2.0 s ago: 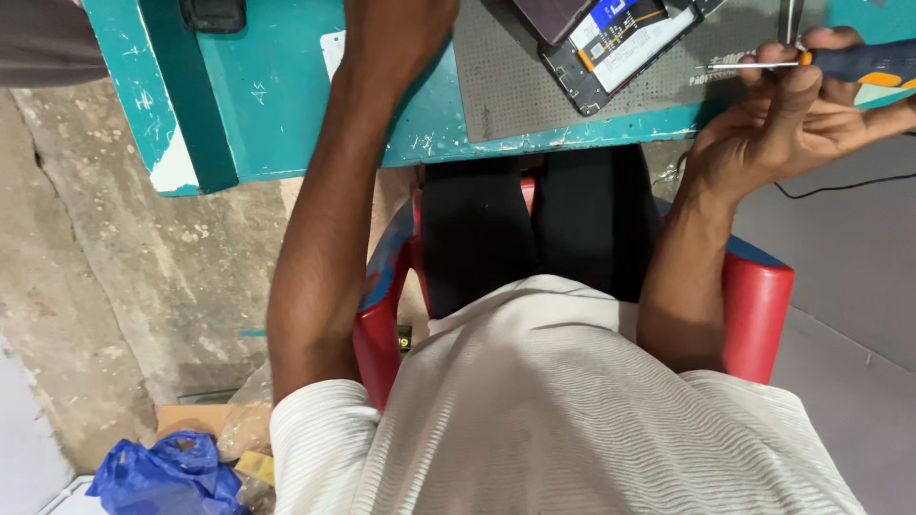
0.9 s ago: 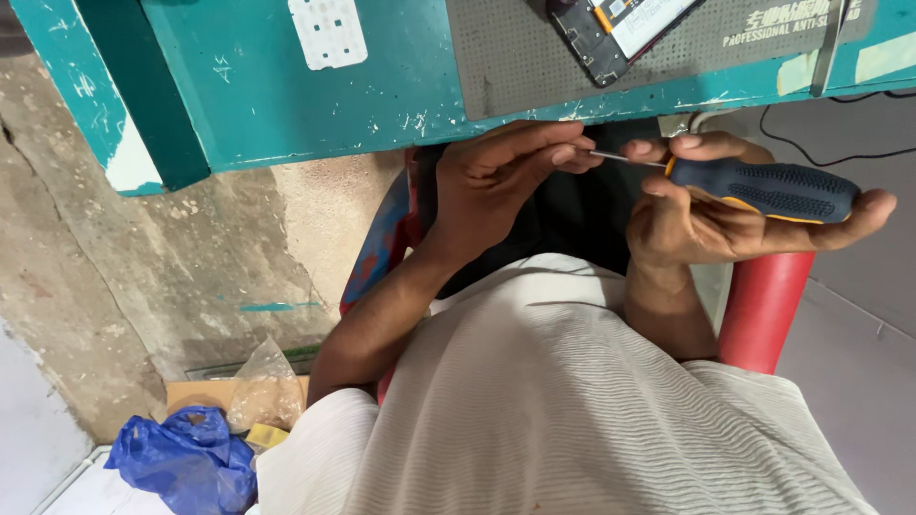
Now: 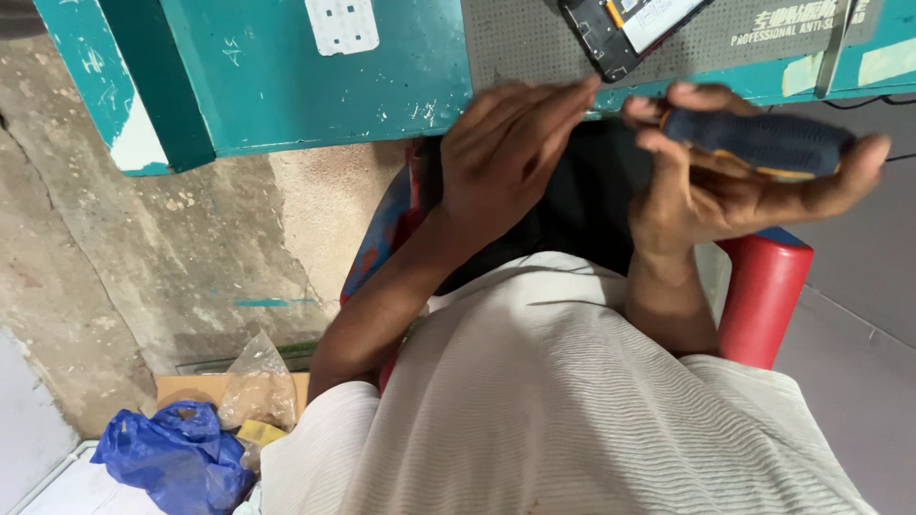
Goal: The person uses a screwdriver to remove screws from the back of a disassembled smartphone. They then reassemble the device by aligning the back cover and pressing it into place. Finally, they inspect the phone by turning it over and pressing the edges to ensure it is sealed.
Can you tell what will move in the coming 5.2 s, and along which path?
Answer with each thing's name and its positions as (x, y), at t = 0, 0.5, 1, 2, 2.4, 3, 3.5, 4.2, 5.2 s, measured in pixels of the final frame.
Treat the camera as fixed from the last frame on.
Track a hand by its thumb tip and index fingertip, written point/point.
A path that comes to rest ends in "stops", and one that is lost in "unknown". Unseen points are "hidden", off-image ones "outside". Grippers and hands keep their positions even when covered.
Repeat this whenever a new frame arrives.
dark blue and orange screwdriver: (741, 140) (738, 52) (731, 24) (720, 7) outside (676, 4) (643, 15) (678, 8) outside
left hand: (575, 111)/(584, 79) (536, 66)/(587, 5) (519, 68)/outside (527, 64)/outside (488, 74)/outside (478, 102)/(505, 53) (478, 90)/(508, 43) outside (586, 401)/(620, 410)
right hand: (667, 120)/(866, 172) (652, 41)/(858, 60) (645, 21)/(847, 11) (643, 10)/outside (677, 18)/outside (586, 49)/outside (604, 62)/outside (629, 37)/outside (626, 34)/outside

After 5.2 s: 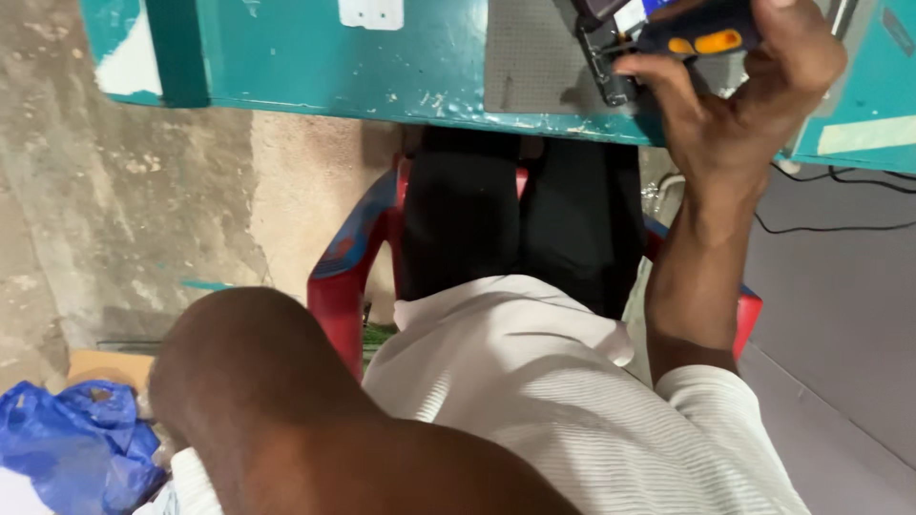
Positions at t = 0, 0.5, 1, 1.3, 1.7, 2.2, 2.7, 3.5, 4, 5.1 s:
dark blue and orange screwdriver: (690, 33) (680, 35) (663, 79) (653, 99) (634, 95) (623, 76) (612, 80) (630, 53) (647, 54) (640, 52)
left hand: (577, 392)/(613, 399) outside outside outside (600, 474)/(683, 490) outside (470, 214)/(478, 216) (501, 207)/(512, 199) (501, 204)/(510, 191) (501, 205)/(507, 187)
right hand: (624, 74)/(767, 8) (608, 74)/(750, 3) (596, 109)/(718, 41) (600, 114)/(689, 63) (601, 103)/(668, 63) (588, 97)/(656, 36) (586, 100)/(616, 62) (611, 77)/(664, 36) (602, 74)/(689, 24) (585, 73)/(676, 18)

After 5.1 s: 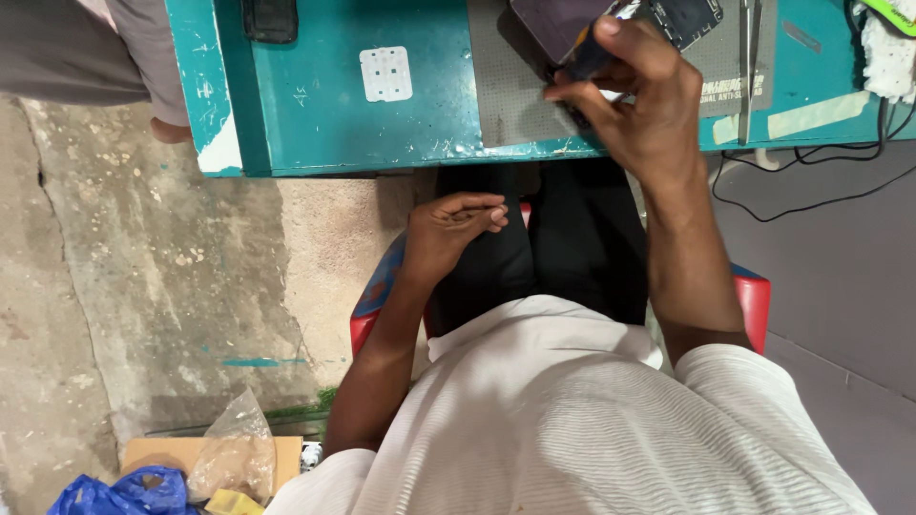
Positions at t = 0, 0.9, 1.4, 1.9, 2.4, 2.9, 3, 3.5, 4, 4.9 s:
dark blue and orange screwdriver: (585, 56) (595, 47) (599, 41) (653, 142) (653, 198) (642, 196) (642, 196) (634, 191) (636, 192) (650, 101)
left hand: (496, 212)/(500, 197) (492, 212)/(495, 198) (491, 213)/(490, 197) (496, 203)/(459, 162) (508, 186)/(453, 121) (505, 183)/(456, 121) (507, 183)/(458, 123) (504, 180)/(456, 122) (504, 178)/(459, 120) (528, 103)/(541, 103)
right hand: (547, 81)/(605, 22) (589, 68)/(622, 10) (582, 66)/(628, 21) (596, 142)/(732, 138) (607, 203)/(757, 208) (596, 202)/(746, 204) (594, 196)/(744, 202) (585, 190)/(730, 190) (589, 198)/(735, 199) (608, 102)/(728, 100)

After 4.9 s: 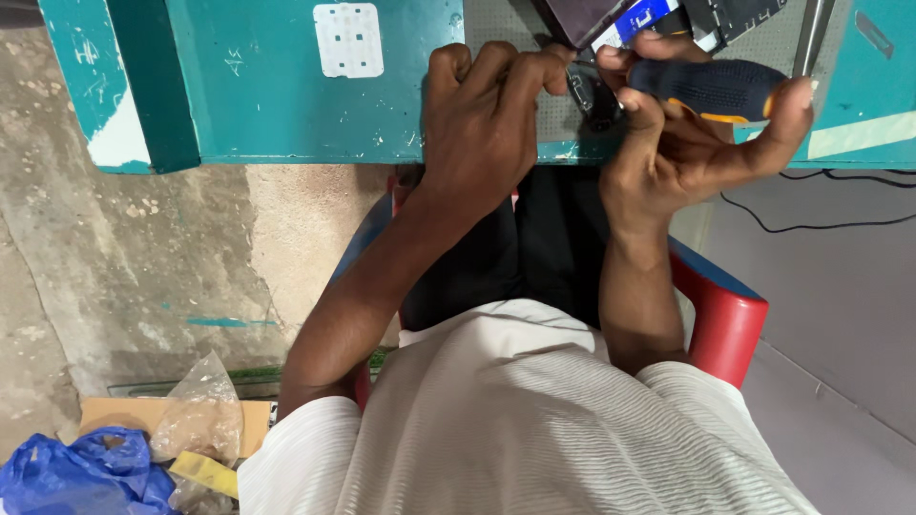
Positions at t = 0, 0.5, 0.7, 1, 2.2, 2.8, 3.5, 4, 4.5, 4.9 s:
dark blue and orange screwdriver: (693, 86) (665, 66) (655, 31) (632, 6) outside (610, 13) outside (610, 8) outside (610, 3)
left hand: (534, 74)/(551, 77) (519, 80)/(546, 72) (505, 73)/(535, 69) (494, 66)/(523, 53) (525, 30)/(520, 19) (509, 218)/(512, 226) (507, 193)/(514, 213) (506, 191)/(511, 210) (503, 190)/(506, 213) (501, 189)/(504, 212)
right hand: (637, 80)/(801, 98) (618, 65)/(759, 55) (604, 42)/(729, 3) (581, 33)/outside (561, 32)/outside (560, 69)/outside (561, 40)/outside (551, 68)/outside (543, 48)/outside (547, 65)/outside

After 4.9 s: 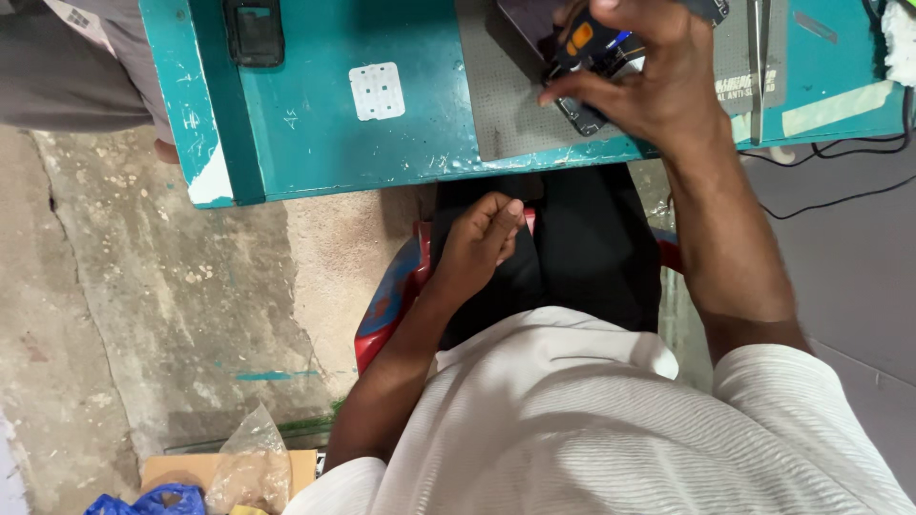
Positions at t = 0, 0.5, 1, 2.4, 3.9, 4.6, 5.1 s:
dark blue and orange screwdriver: (582, 39) (572, 44) (567, 35) (737, 206) hidden hidden outside
left hand: (515, 206)/(520, 227) (514, 206)/(517, 227) (514, 205)/(519, 226) (577, 135)/(592, 153) (619, 23)/outside (625, 4)/outside (614, 6)/outside
right hand: (540, 93)/(596, 16) (545, 98)/(591, 14) (557, 65)/(576, 7) (848, 240)/(689, 200) outside outside outside

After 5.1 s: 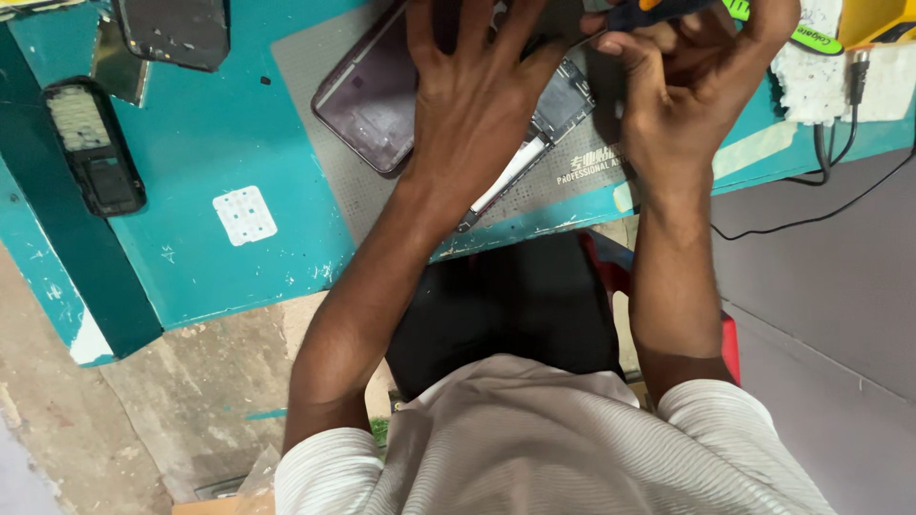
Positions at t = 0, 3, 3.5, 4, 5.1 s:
dark blue and orange screwdriver: (638, 13) hidden hidden (615, 15) outside
left hand: (511, 69)/(546, 52) (442, 323)/(465, 318) (439, 321)/(462, 315) (435, 326)/(461, 314) outside
right hand: (641, 25)/outside (606, 38)/(625, 14) unknown

